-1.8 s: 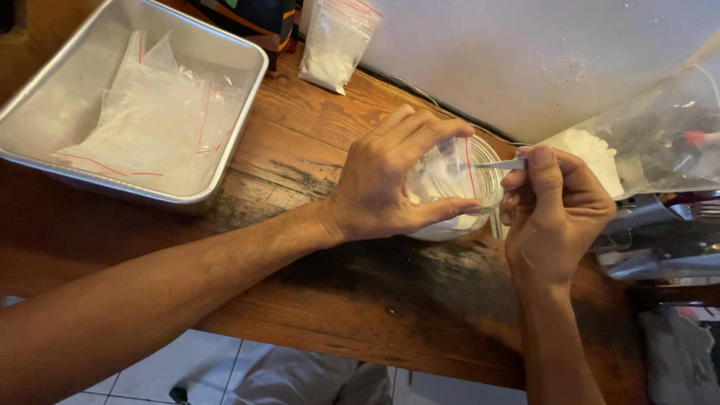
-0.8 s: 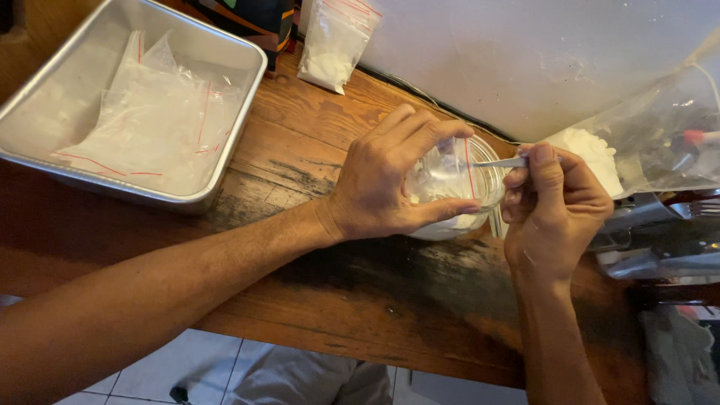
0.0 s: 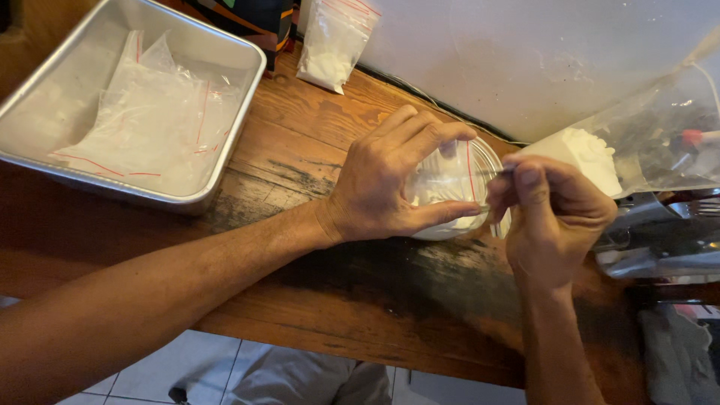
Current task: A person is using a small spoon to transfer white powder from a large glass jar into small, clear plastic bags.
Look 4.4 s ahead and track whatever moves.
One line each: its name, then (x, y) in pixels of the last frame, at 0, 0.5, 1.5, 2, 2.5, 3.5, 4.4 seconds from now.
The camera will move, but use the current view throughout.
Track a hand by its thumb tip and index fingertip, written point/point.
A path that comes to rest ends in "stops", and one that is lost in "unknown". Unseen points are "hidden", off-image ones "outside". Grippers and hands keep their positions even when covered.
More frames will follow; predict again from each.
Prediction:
small metal spoon: (493, 173) (484, 174) (523, 137) (495, 176) (516, 160) (503, 162) (503, 157)
small clear zip bag with red seal: (443, 178) (441, 177) (435, 136) (423, 129) (432, 120) (457, 171) (453, 164)
left hand: (482, 210)/(474, 135) (483, 209)/(473, 135) (472, 148)/(467, 97) (447, 108)/(448, 88) (453, 124)/(450, 87) (489, 206)/(500, 130) (493, 198)/(493, 117)
right hand: (530, 165)/(511, 165) (532, 164)/(511, 167) (586, 138)/(563, 136) (497, 156)/(493, 167) (568, 136)/(547, 143) (558, 142)/(538, 148) (549, 171)/(535, 161)

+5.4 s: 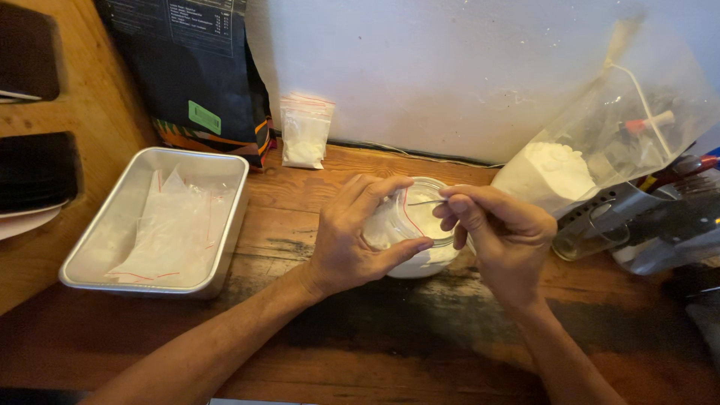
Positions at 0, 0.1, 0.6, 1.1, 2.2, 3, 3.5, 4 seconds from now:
small metal spoon: (423, 204) (419, 218) (431, 209) (425, 208) (454, 187) (451, 208) (460, 193) (431, 201)
small clear zip bag with red seal: (389, 223) (388, 223) (386, 220) (386, 223) (378, 212) (380, 211) (386, 215) (386, 215)
left hand: (430, 240)/(412, 180) (429, 240)/(410, 180) (428, 238)/(410, 180) (428, 241)/(413, 182) (418, 220)/(395, 173) (420, 222)/(397, 174) (425, 231)/(402, 179) (425, 232)/(402, 179)
right hand: (455, 198)/(446, 194) (444, 210)/(437, 204) (467, 194)/(456, 191) (462, 197)/(451, 196) (509, 176)/(494, 181) (485, 174)/(473, 185) (512, 176)/(500, 180) (468, 188)/(457, 191)

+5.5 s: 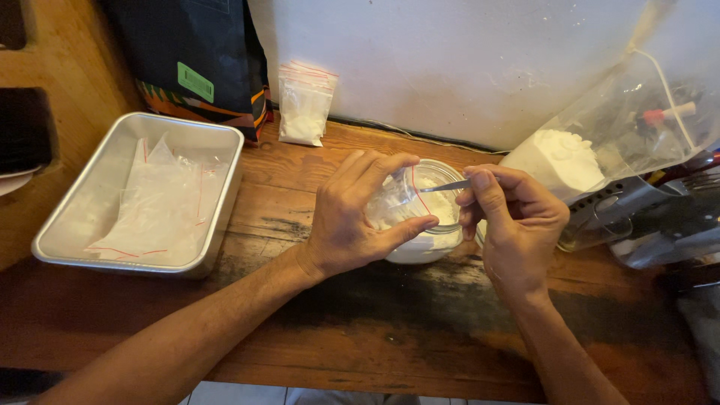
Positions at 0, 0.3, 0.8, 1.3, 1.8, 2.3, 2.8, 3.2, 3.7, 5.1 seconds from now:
small metal spoon: (443, 188) (444, 188) (444, 188) (481, 177) (433, 193) stops
small clear zip bag with red seal: (395, 200) (395, 201) (394, 201) (364, 167) (363, 168) (352, 166) (383, 154) (374, 146) (307, 127) (312, 117)
left hand: (435, 219)/(415, 161) (436, 219)/(414, 162) (436, 219)/(416, 161) (389, 158)/(383, 133) (405, 175)/(376, 116) (400, 170)/(362, 108) (367, 132)/(359, 131) (362, 117)/(359, 124) (282, 110)/(290, 112) (319, 148)/(301, 119)
right hand: (480, 173)/(469, 176) (480, 174)/(469, 177) (482, 174)/(470, 177) (538, 156)/(520, 163) (463, 165)/(479, 142) (374, 168)/(371, 140) (398, 136)/(390, 121) (373, 134)/(367, 125) (402, 118)/(397, 110) (430, 140)/(420, 129)

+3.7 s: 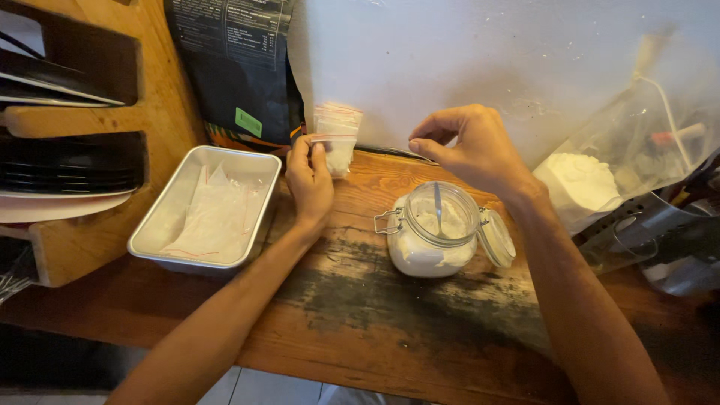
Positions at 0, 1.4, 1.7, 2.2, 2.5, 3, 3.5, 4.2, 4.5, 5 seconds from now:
small clear zip bag with red seal: hidden hidden hidden hidden hidden hidden (219, 196) (197, 173) (288, 137) (408, 136)
left hand: (317, 144)/(323, 145) (349, 175)/(333, 151) (349, 175)/(332, 148) (233, 182)/(246, 166) (218, 211)/(227, 198) (220, 188)/(224, 190) (208, 208)/(224, 194) (218, 176)/(208, 166) (291, 141)/(253, 117) (410, 149)/(395, 129)
right hand: (415, 147)/(411, 141) (433, 165)/(426, 156) (435, 170)/(425, 156) (483, 154)/(477, 133) (470, 190)/(455, 167) (462, 200)/(446, 175) (459, 197)/(443, 172) (454, 203)/(435, 173) (446, 179)/(425, 126) (439, 141)/(435, 132)

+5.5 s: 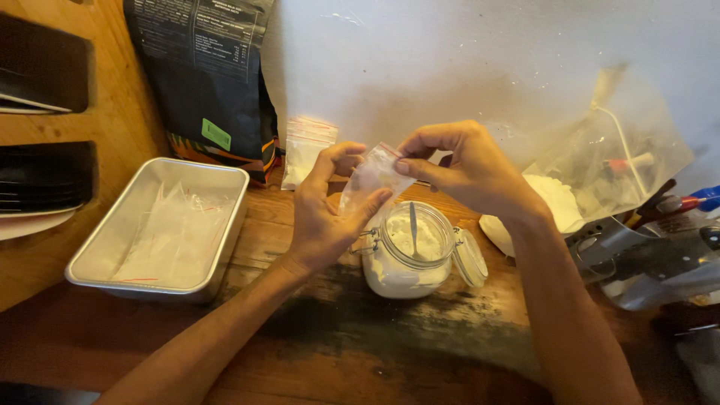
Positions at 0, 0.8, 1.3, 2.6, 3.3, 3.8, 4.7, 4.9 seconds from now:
small clear zip bag with red seal: (374, 183) (362, 184) (359, 187) (352, 188) (360, 181) (351, 183) (357, 174) (353, 176)
left hand: (389, 192)/(361, 150) (355, 159)/(357, 166) (346, 150)/(347, 153) (352, 162)/(361, 171) (354, 162)/(346, 130) (386, 194)/(369, 143) (378, 187)/(360, 149) (373, 184)/(359, 155)
right hand: (401, 169)/(394, 162) (367, 156)/(376, 160) (371, 153)/(378, 123) (366, 173)/(366, 150) (370, 160)/(377, 165) (357, 167)/(356, 171) (419, 193)/(409, 194) (472, 300)/(478, 299)

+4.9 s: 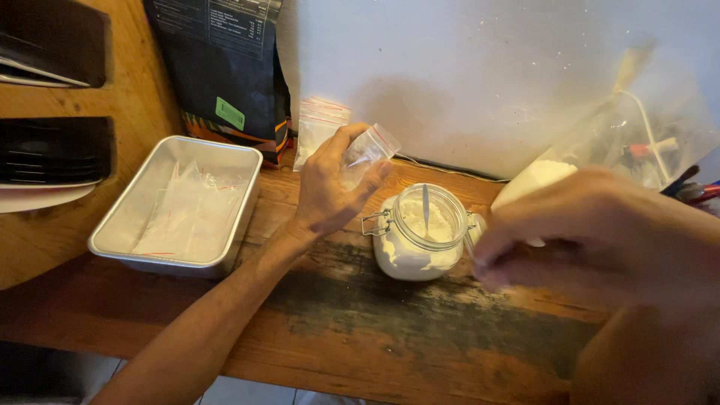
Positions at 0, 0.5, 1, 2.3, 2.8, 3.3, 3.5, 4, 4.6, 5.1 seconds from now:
small metal spoon: (426, 209) (425, 213) (430, 215) (428, 231) (424, 222) (453, 205) (447, 202) (462, 195) (445, 188) (458, 182)
small clear zip bag with red seal: (367, 155) (356, 159) (363, 172) (376, 180) (378, 183) (383, 191) (385, 193) (387, 195) (388, 204) (392, 205)
left hand: (387, 163)/(374, 134) (361, 142)/(368, 136) (367, 155)/(380, 155) (394, 187)/(387, 164) (396, 191)/(388, 164) (402, 202)/(395, 170) (407, 205)/(399, 172) (406, 207)/(399, 175) (416, 219)/(408, 178) (417, 218)/(407, 179)
right hand: (488, 277)/(493, 277) (412, 205)/(431, 183) (425, 196)/(436, 181) (420, 232)/(421, 226) (423, 202)/(421, 213) (477, 172)/(469, 182) (474, 173)/(464, 182) (488, 166)/(480, 174) (483, 162)/(475, 169) (499, 160)/(488, 168)

